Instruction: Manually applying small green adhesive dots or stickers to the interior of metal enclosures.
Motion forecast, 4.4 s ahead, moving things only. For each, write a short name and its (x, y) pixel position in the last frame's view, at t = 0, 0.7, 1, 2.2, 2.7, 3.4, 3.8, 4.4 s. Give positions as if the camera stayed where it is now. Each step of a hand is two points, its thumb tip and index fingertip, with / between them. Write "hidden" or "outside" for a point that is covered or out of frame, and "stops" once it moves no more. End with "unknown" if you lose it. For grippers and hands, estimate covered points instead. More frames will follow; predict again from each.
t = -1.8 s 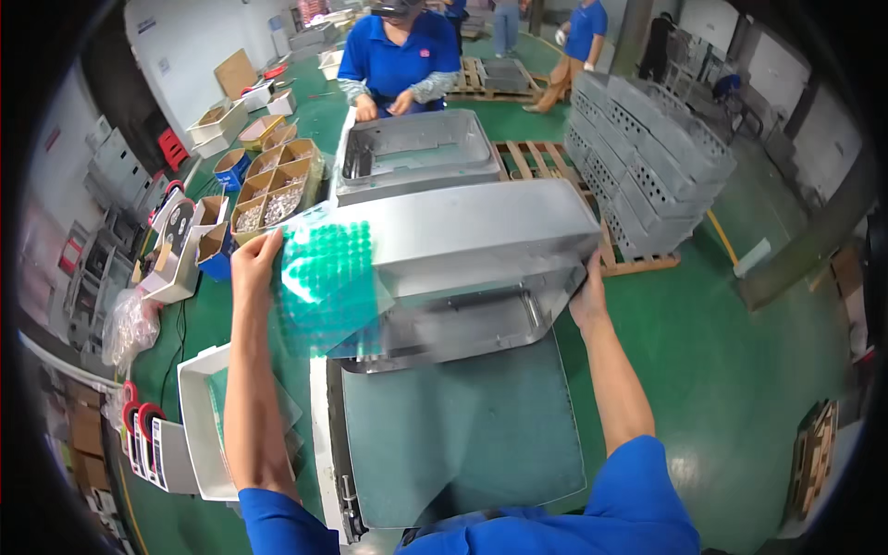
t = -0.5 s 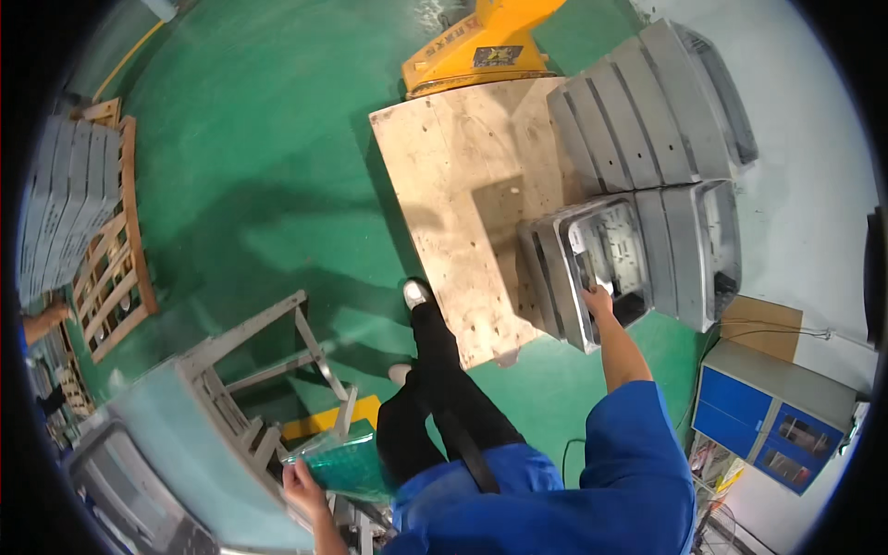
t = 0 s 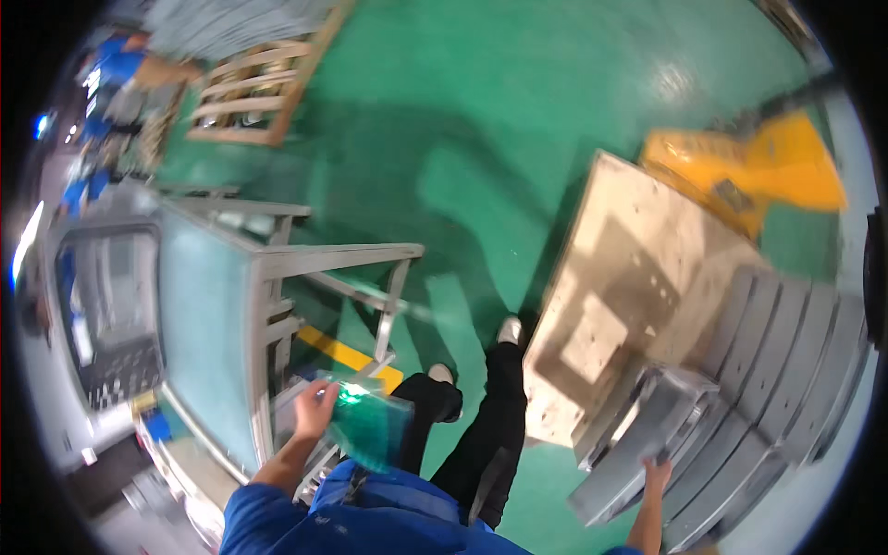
gray metal enclosure: (645, 444) (193, 331) (217, 362) (206, 372) stops
sheets of green dot stickers: (369, 423) (175, 520) (162, 498) (172, 429) (180, 425) (201, 405) stops
left hand: (330, 388)/(328, 390) (172, 541)/(176, 538) (159, 510)/(164, 509) (165, 405)/(168, 405) (171, 398)/(174, 398) (192, 401)/(200, 402) stops
right hand: (646, 461)/(660, 455) (238, 506)/(213, 479) (243, 468)/(226, 458) (161, 395)/(160, 391) (170, 388)/(168, 383) (198, 288)/(198, 284) stops

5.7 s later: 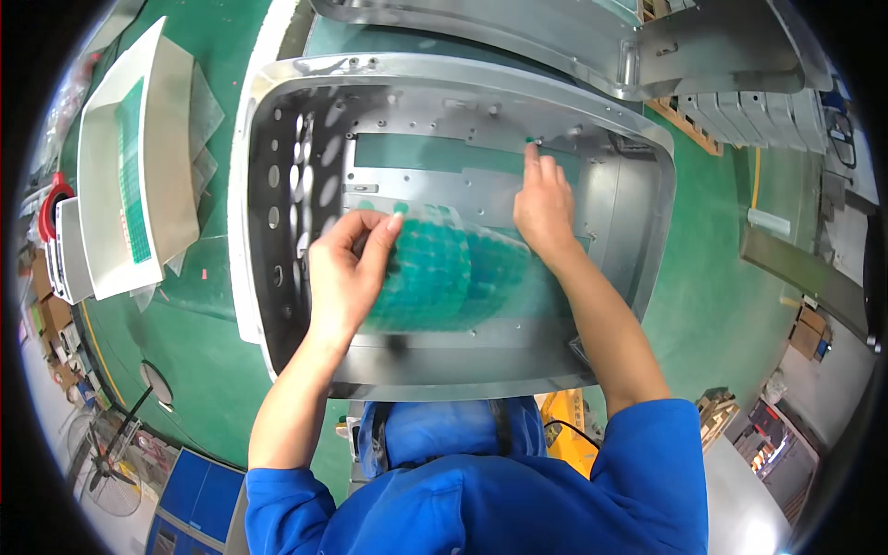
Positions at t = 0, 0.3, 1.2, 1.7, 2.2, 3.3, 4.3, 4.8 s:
sheets of green dot stickers: (444, 272) (433, 323) (423, 341) (429, 335) (433, 332) (418, 319) (415, 482) (410, 449)
left hand: (393, 225)/(388, 232) (392, 272)/(386, 277) (405, 301)/(400, 300) (399, 292)/(393, 295) (405, 289)/(399, 292) (369, 277)/(368, 281) (361, 449)/(345, 448) (371, 418)/(355, 425)
right hand: (526, 186)/(531, 147) (495, 207)/(487, 180) (423, 293)/(423, 283) (469, 200)/(472, 195) (483, 181)/(480, 180) (467, 248)/(464, 206) (460, 453)/(449, 438) (498, 261)/(500, 256)

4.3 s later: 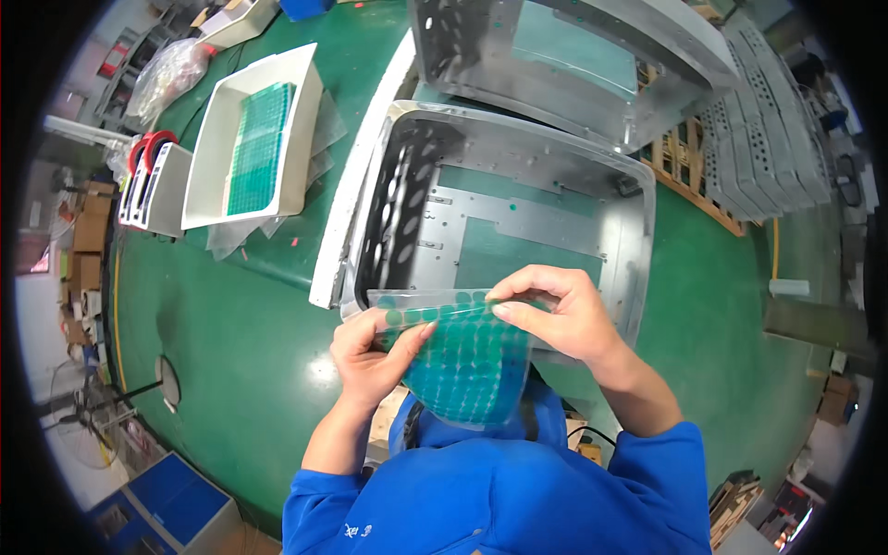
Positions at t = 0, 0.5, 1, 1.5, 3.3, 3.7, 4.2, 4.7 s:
sheets of green dot stickers: (461, 358) (448, 384) (446, 393) (449, 395) (407, 387) stops
left hand: (421, 329)/(411, 321) (421, 350)/(406, 354) (431, 374)/(412, 375) (436, 375)/(420, 374) (381, 367)/(374, 362) stops
right hand: (503, 313)/(496, 302) (532, 248)/(534, 246) (528, 231)/(528, 229) (527, 229)/(527, 231) (431, 344)/(431, 339) (460, 256)/(461, 253) (453, 258)/(454, 255) (451, 257)/(454, 255)

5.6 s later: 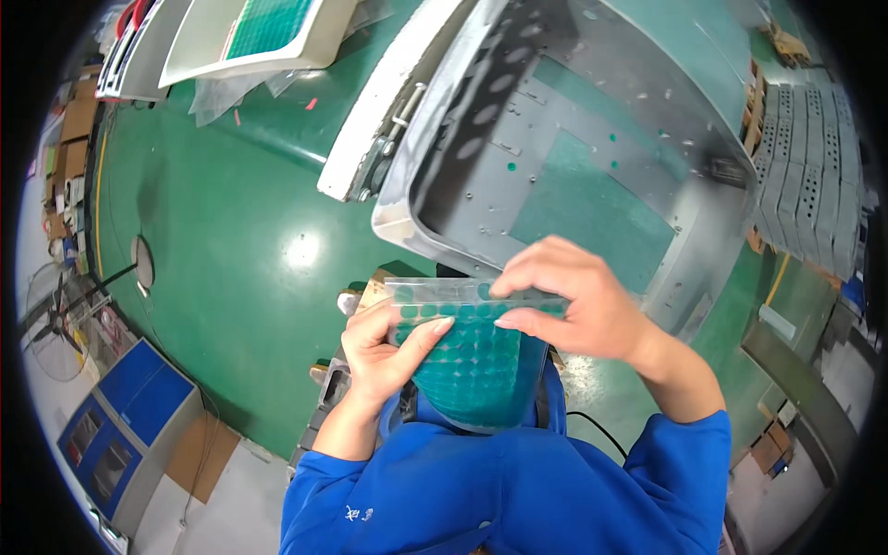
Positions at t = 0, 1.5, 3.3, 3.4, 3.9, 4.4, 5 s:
sheets of green dot stickers: (469, 352) (455, 345) (458, 347) (457, 347) (543, 300) (667, 220) (626, 160)
left hand: (438, 320)/(430, 312) (403, 303)/(395, 293) (405, 306)/(397, 295) (404, 305)/(396, 295) (481, 242)/(470, 216) (650, 156)/(655, 141) (643, 107)/(640, 100)
right hand: (517, 301)/(516, 285) (569, 261)/(570, 260) (569, 264)/(570, 259) (568, 264)/(568, 252) (606, 221)/(613, 207) (705, 233)/(712, 220) (664, 255)/(661, 254)

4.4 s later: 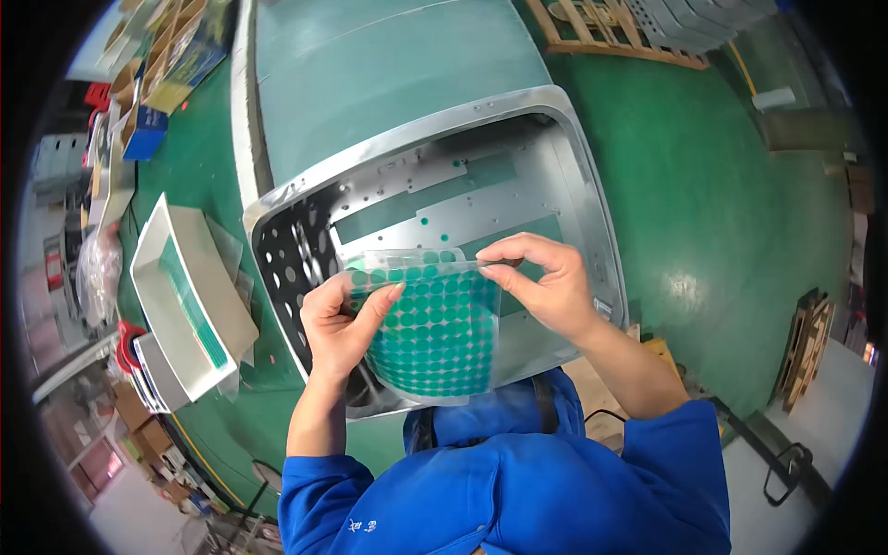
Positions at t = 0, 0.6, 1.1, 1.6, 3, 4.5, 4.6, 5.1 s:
gray metal enclosure: (441, 250) (441, 250) (441, 250) (441, 250) (467, 241) (464, 212) (462, 221) (424, 217)
sheets of green dot stickers: (427, 326) (397, 285) (390, 281) (395, 283) (288, 314) (275, 212) (254, 216) (404, 368)
left hand: (386, 292)/(377, 280) (375, 231)/(371, 226) (365, 231)/(362, 223) (367, 231)/(366, 223) (225, 292)/(228, 285) (227, 243)/(240, 231) (206, 244)/(216, 246) (365, 331)/(357, 325)
right hand: (493, 273)/(488, 258) (562, 239)/(561, 238) (573, 254)/(577, 253) (571, 254)/(575, 253) (482, 335)/(509, 309) (591, 104)/(567, 123) (590, 76)/(581, 69) (411, 326)/(402, 302)

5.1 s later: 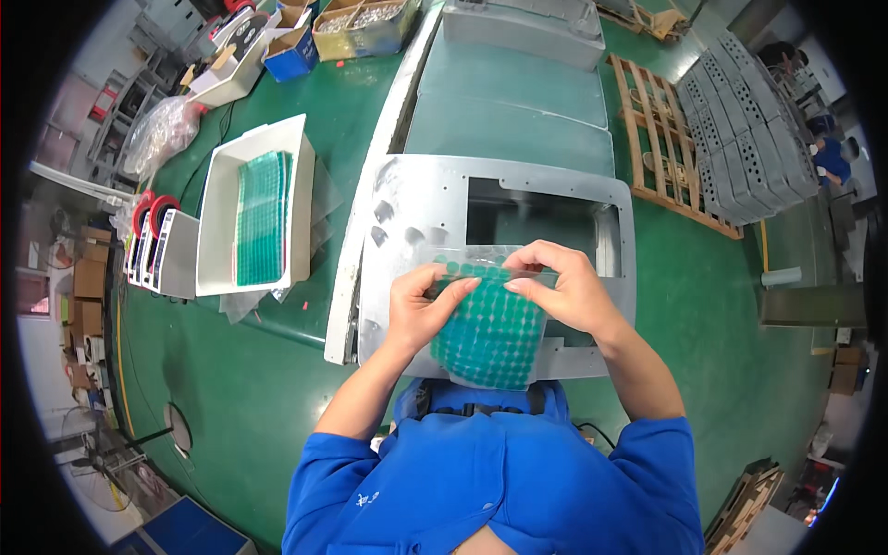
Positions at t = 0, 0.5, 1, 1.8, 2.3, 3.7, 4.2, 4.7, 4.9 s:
sheets of green dot stickers: (486, 319) (481, 295) (485, 278) (489, 280) (460, 296) (437, 321) stops
left hand: (470, 286)/(465, 281) (471, 257)/(466, 255) (465, 244)/(461, 249) (467, 246)/(463, 250) (435, 264)/(432, 266) (405, 290)/(404, 295) stops
right hand: (512, 288)/(513, 273) (499, 249)/(500, 243) (525, 185)/(525, 185) (525, 186)/(528, 184) (494, 199)/(495, 192) (459, 224)/(461, 222) stops

